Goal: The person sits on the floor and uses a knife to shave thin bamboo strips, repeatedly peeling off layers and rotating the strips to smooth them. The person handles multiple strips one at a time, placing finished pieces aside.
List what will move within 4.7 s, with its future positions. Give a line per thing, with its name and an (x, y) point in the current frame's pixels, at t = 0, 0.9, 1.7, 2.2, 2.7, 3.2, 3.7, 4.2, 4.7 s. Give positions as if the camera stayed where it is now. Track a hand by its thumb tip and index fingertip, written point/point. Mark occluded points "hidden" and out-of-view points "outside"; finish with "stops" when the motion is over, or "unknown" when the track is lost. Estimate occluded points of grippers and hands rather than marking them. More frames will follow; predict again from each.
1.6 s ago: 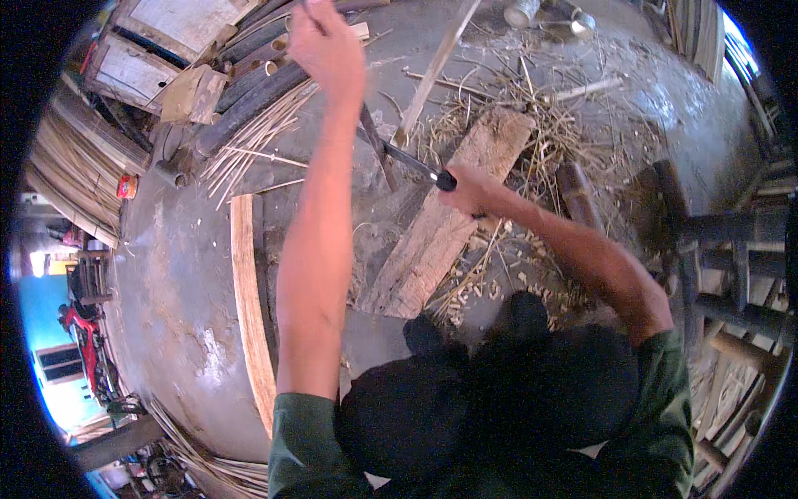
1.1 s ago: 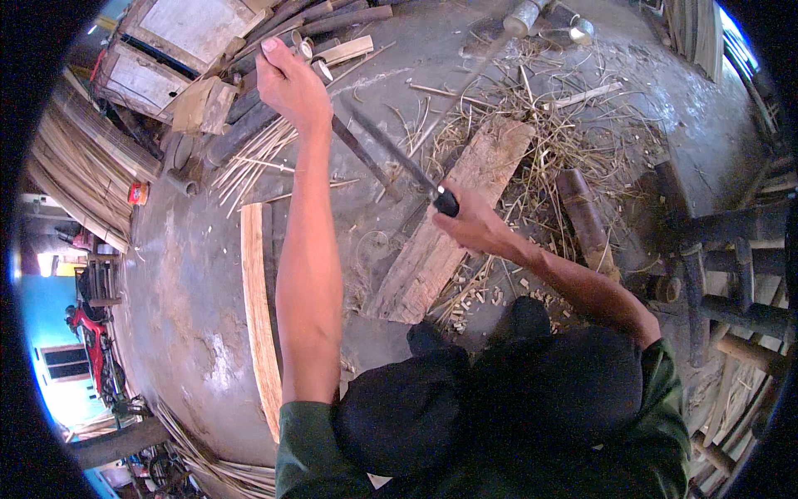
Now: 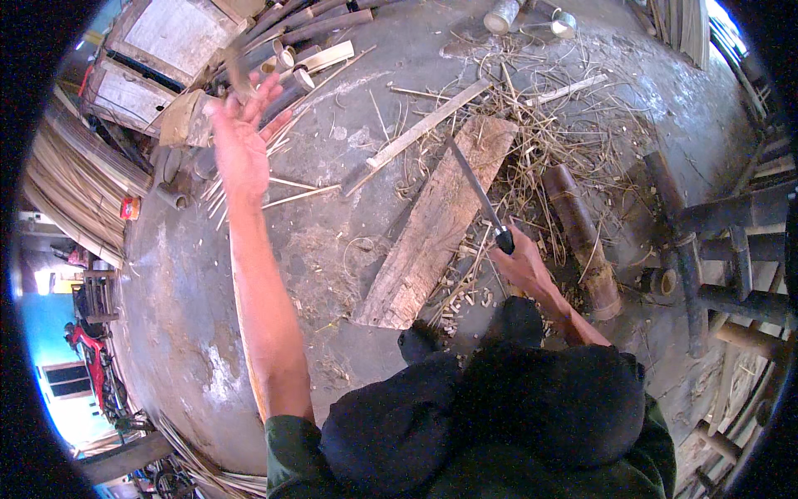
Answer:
large knife with black handle: (484, 202) (366, 97) (456, 220) (490, 198) (522, 96) (353, 104) (259, 164) (266, 177) (233, 201)
thin bamboo strip: (243, 87) (309, 87) (318, 140) (329, 165) (429, 175) (297, 152) (277, 180) (282, 183) (285, 195)
left hand: (237, 88)/(252, 74) (242, 44)/(242, 41) (193, 94)/(210, 90) (166, 214)/(178, 210) (307, 211)/(318, 209) (308, 145)/(297, 150) (290, 171)/(285, 175) (295, 177)/(288, 177) (296, 183)/(287, 182)
right hand: (496, 250)/(500, 242) (403, 168)/(398, 135) (462, 241)/(470, 239) (494, 223)/(492, 233) (510, 152)/(508, 139) (375, 154)/(383, 141) (299, 193)/(283, 145) (289, 192)/(288, 161) (285, 245)/(250, 172)

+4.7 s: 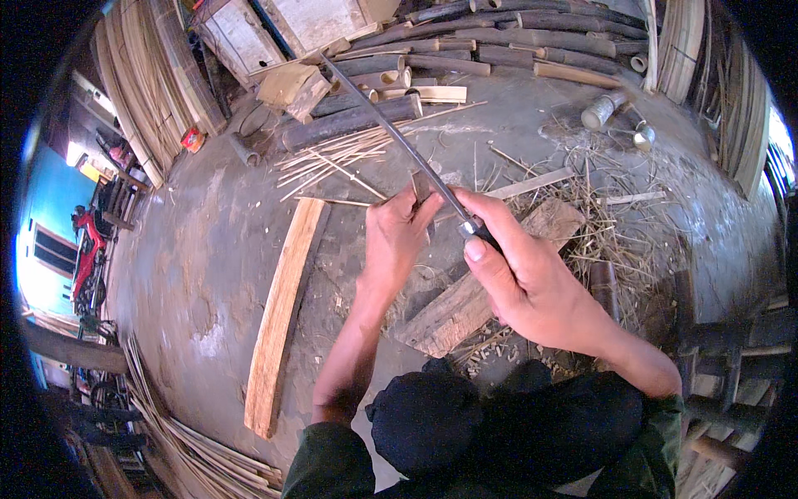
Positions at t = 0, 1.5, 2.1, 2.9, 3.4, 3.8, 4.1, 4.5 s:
large knife with black handle: (443, 191) (561, 181) (518, 274) (512, 277) (474, 263) (505, 256) (521, 271) (463, 255)
thin bamboo strip: (423, 202) (541, 156) (534, 181) (472, 203) (471, 217) stops
thin bamboo strip: hidden (541, 111) (534, 160) (604, 190) (645, 213) stops
left hand: (438, 197)/(428, 193) (559, 104)/(550, 107) (569, 109)/(562, 113) (385, 140)/(408, 159) (385, 170)/(406, 193) (390, 154)/(407, 175) (391, 156)/(407, 174) (399, 176)/(419, 197)
right hand: (475, 242)/(464, 179) (564, 222)/(570, 209) (522, 305)/(530, 299) (511, 303)/(521, 286) (490, 301)/(498, 283) (509, 298)/(518, 286) (521, 302)/(531, 294) (487, 300)/(495, 276)

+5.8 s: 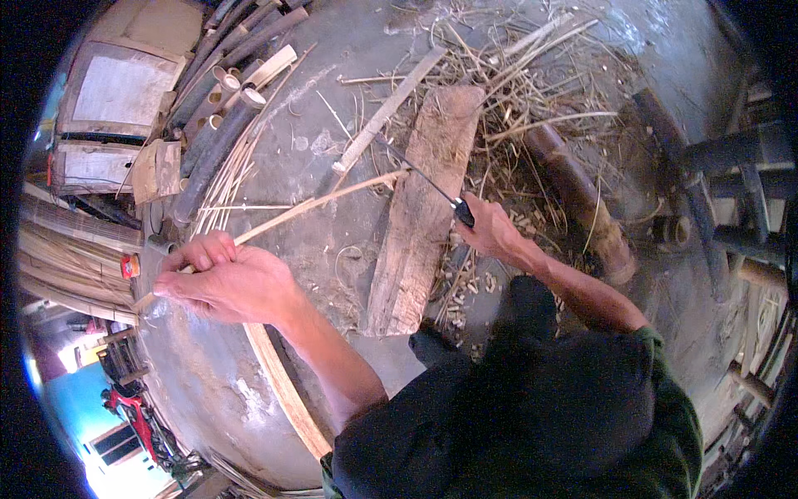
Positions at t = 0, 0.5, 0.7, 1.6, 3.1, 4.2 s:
large knife with black handle: (436, 187) (364, 229) (416, 188) (422, 198) (393, 207) (442, 192)
thin bamboo strip: (268, 225) (277, 233) (286, 203) (289, 200) (289, 194) (284, 201)
left hand: (149, 286)/(189, 267) (158, 304)/(212, 285) (157, 254)/(206, 241) (155, 242)/(209, 236) (151, 252)/(200, 232) (161, 245)/(202, 232)
right hand: (462, 227)/(464, 209) (411, 260)/(406, 232) (451, 230)/(454, 207) (454, 230)/(457, 209) (443, 238)/(447, 218) (462, 217)/(470, 205)

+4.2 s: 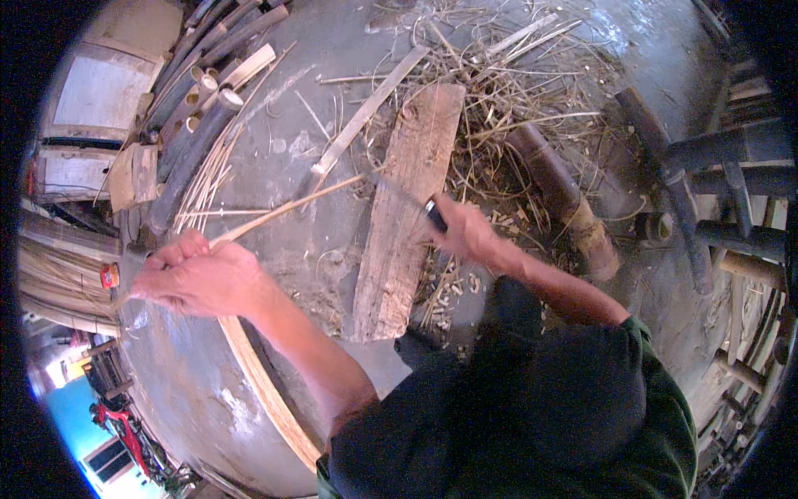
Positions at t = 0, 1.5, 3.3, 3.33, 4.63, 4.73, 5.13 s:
large knife with black handle: (411, 200) (354, 255) (436, 130) (462, 113) (402, 233) (425, 138) (452, 144)
thin bamboo strip: (249, 227) (350, 246) (400, 265) (399, 264) (371, 264) (388, 276) (304, 264)
left hand: (128, 288)/(168, 269) (369, 260)/(372, 246) (405, 305)/(406, 281) (402, 312)/(404, 288) (380, 292)/(380, 266) (389, 304)/(387, 276) (324, 275)/(318, 255)
right hand: (434, 224)/(441, 212) (414, 228)/(416, 213) (487, 139)/(495, 135) (499, 127)/(507, 124) (448, 207)/(454, 193) (459, 165)/(470, 156) (486, 163)/(491, 144)

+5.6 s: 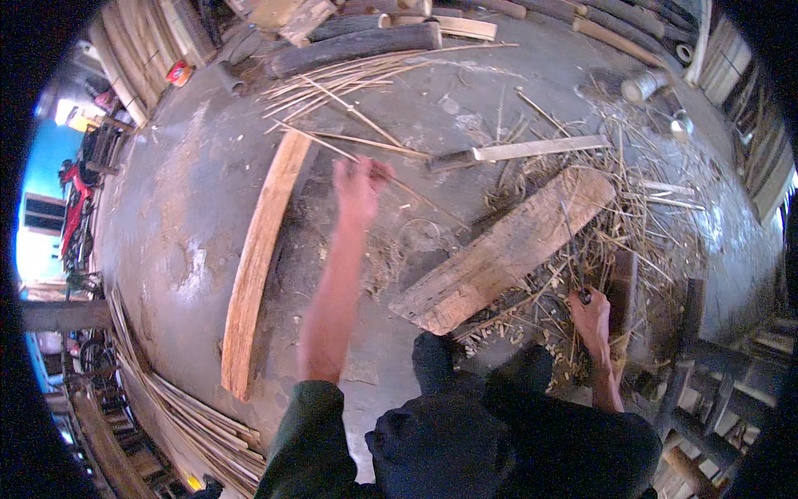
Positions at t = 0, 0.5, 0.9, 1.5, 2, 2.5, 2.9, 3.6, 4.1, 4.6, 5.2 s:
large knife with black handle: (574, 262) (545, 273) (572, 287) (572, 287) (560, 273) (543, 283) (588, 256) (535, 246) (530, 227) (555, 256) (547, 258)
thin bamboo strip: (663, 202) (663, 202) (663, 202) (666, 199) (492, 154) (495, 135) (518, 157) (551, 199) (554, 192) (551, 172) (543, 176)
left hand: (361, 157)/(361, 158) (500, 166)/(496, 150) (563, 205)/(566, 193) (537, 206)/(539, 201) outside outside/(396, 17) (465, 54)/(485, 85) (482, 119)/(509, 152) (537, 112)/(530, 158) (532, 92)/(538, 142) (512, 88)/(517, 133)
right hand: (572, 294)/(576, 288) (532, 313)/(547, 297) (619, 209)/(620, 209) (642, 223)/(642, 225) (554, 286)/(559, 270) (538, 323)/(562, 296) (572, 306)/(583, 284) (538, 287)/(540, 285) (534, 278)/(529, 273) (549, 280)/(545, 283) (539, 284)/(540, 290)

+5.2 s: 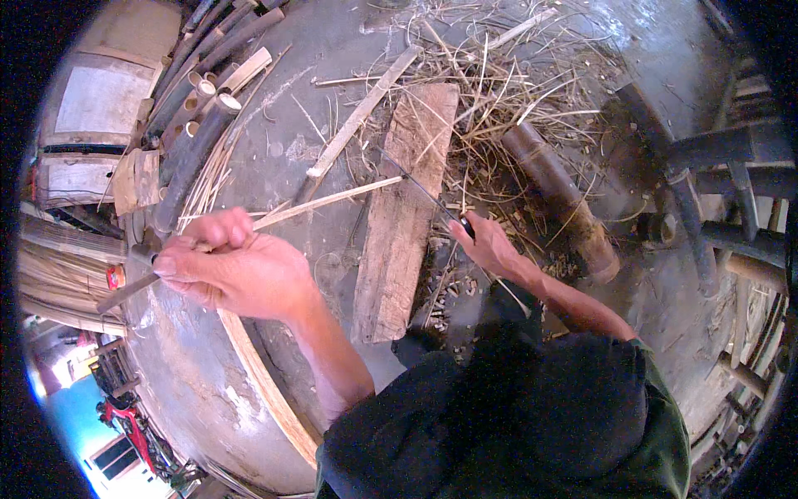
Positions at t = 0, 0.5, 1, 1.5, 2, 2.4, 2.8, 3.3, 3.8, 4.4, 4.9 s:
large knife with black handle: (436, 202) (321, 235) (422, 189) (448, 188) (444, 193) (443, 224) (356, 233) (416, 192) (430, 191) (395, 204) (438, 195)
thin bamboo strip: (264, 222) (248, 227) (237, 200) (182, 197) (238, 199) (258, 216) (282, 231) (287, 228) (269, 224) (283, 239) (291, 217)
left hand: (147, 265)/(192, 254) (153, 257)/(179, 249) (207, 190)/(202, 188) (183, 188)/(198, 174) (122, 217)/(148, 180) (126, 252)/(157, 231) (142, 286)/(195, 275) (156, 279)/(191, 259) (136, 275)/(177, 250) (155, 313)/(217, 277) (146, 300)/(213, 269)
right hand: (450, 228)/(463, 228) (365, 264)/(371, 246) (437, 212)/(451, 225) (461, 232)/(459, 210) (463, 243)/(463, 210) (455, 241)/(460, 210) (405, 266)/(411, 244) (429, 231)/(441, 227) (451, 216)/(461, 217) (424, 250)/(429, 232) (432, 231)/(439, 220)

